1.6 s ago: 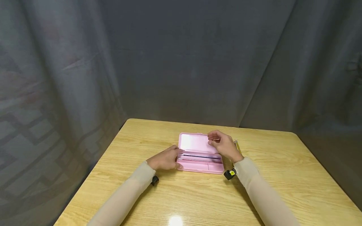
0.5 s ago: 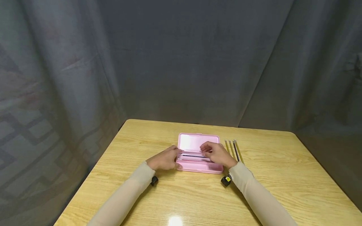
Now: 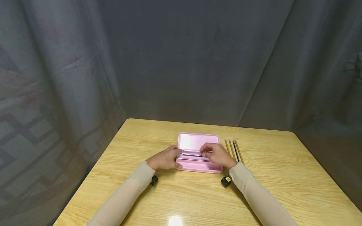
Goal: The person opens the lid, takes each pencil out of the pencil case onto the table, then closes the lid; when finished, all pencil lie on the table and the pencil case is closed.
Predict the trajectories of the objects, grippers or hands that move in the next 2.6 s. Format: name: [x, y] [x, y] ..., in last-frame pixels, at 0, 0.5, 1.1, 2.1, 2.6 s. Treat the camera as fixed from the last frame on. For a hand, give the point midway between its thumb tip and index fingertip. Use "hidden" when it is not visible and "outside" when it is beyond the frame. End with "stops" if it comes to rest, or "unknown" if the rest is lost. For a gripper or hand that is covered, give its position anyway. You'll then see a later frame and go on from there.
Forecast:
dark blue pencil: [196, 156] [196, 157] [196, 158] [206, 150] [224, 144]
right hand: [203, 155] [204, 158] [203, 159] [210, 152] [226, 140]

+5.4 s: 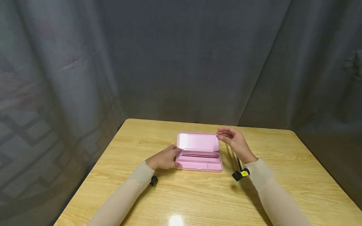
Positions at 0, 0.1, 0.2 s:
right hand: [221, 134] [216, 135] [212, 136]

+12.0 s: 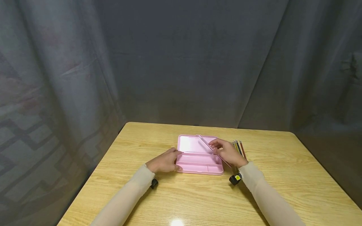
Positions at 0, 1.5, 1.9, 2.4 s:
red pencil: [215, 151] [252, 153] [253, 159] [252, 159]
right hand: [214, 149] [254, 147] [254, 154] [254, 151]

